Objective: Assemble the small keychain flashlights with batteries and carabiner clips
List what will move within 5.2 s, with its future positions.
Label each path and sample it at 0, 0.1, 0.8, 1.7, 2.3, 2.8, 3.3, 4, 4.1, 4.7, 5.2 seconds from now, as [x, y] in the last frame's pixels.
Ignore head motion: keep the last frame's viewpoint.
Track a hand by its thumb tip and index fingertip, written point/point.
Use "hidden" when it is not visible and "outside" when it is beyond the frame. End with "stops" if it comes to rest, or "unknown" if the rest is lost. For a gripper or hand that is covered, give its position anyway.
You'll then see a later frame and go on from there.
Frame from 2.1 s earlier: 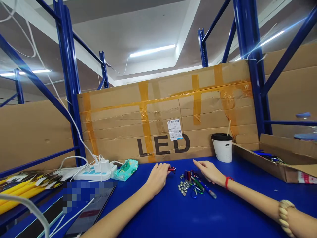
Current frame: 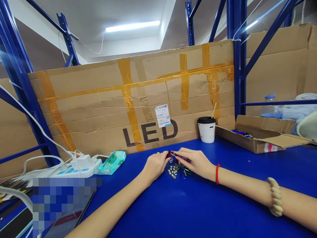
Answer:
red flashlight barrel: [169, 155] [168, 155] [171, 156] [167, 156] [169, 158] [171, 162] [170, 161] [171, 161] [171, 161] [172, 161] hidden
red keychain flashlight piece: [181, 157] [182, 157] [183, 157] [180, 156] [177, 158] [176, 162] [176, 162] [178, 165] [179, 167] [180, 167] [181, 167]
left hand: [170, 158]/[168, 154] [170, 157]/[169, 153] [170, 159]/[172, 155] [170, 158]/[168, 156] [171, 160]/[169, 158] [172, 165]/[168, 162] [171, 163]/[167, 161] [172, 164]/[169, 162] [172, 165]/[169, 163] stops
right hand: [178, 158]/[171, 155] [178, 158]/[171, 155] [178, 157]/[171, 154] [179, 158]/[171, 154] [179, 161]/[171, 155] [178, 166]/[170, 160] [177, 166]/[171, 160] [178, 168]/[171, 162] [178, 168]/[170, 162] [177, 169]/[171, 165] [177, 169]/[175, 169]

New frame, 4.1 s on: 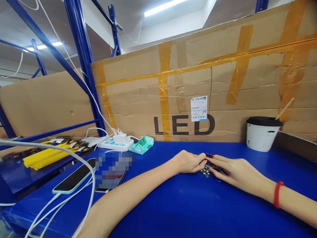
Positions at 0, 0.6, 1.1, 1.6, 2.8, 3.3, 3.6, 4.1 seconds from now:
red keychain flashlight piece: [215, 166] [218, 167] [219, 167] [217, 168] [219, 156] [221, 156] [220, 155] [218, 154]
left hand: [207, 161]/[202, 159] [206, 162]/[201, 159] [207, 163]/[201, 161] [207, 163]/[201, 162] [206, 161]/[204, 158] [207, 160]/[206, 157] [207, 159]/[205, 155] [208, 159]/[205, 153]
right hand: [214, 167]/[204, 158] [213, 167]/[205, 161] [213, 168]/[209, 166] [214, 168]/[209, 168] [217, 155]/[213, 154] [217, 154]/[212, 152] stops

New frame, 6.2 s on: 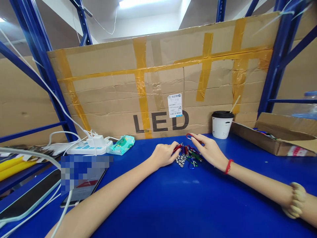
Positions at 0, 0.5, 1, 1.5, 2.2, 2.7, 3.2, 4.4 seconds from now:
red keychain flashlight piece: [193, 138] [197, 145] hidden hidden hidden hidden hidden hidden
left hand: [179, 150]/[177, 147] [182, 154]/[182, 149] [178, 150]/[183, 151] [181, 151]/[181, 149] [180, 152]/[182, 149] [178, 150]/[183, 150] [176, 148]/[177, 145] [177, 151]/[183, 149]
right hand: [193, 138]/[187, 135] [197, 143]/[193, 143] [196, 142]/[193, 144] [186, 148]/[184, 148] [188, 146]/[185, 149] [192, 140]/[188, 140] [191, 142]/[188, 143] [194, 144]/[193, 146]

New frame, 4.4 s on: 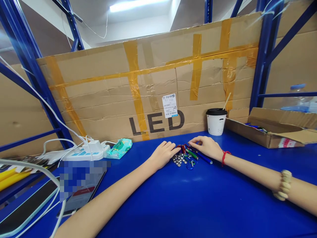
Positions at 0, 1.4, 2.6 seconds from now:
red flashlight barrel: [177, 147] [174, 148] [167, 150]
left hand: [174, 151]/[180, 148] [174, 149]/[176, 147] [168, 150]/[169, 150]
right hand: [190, 142]/[189, 145] [183, 152]/[181, 154] [182, 156]/[181, 158]

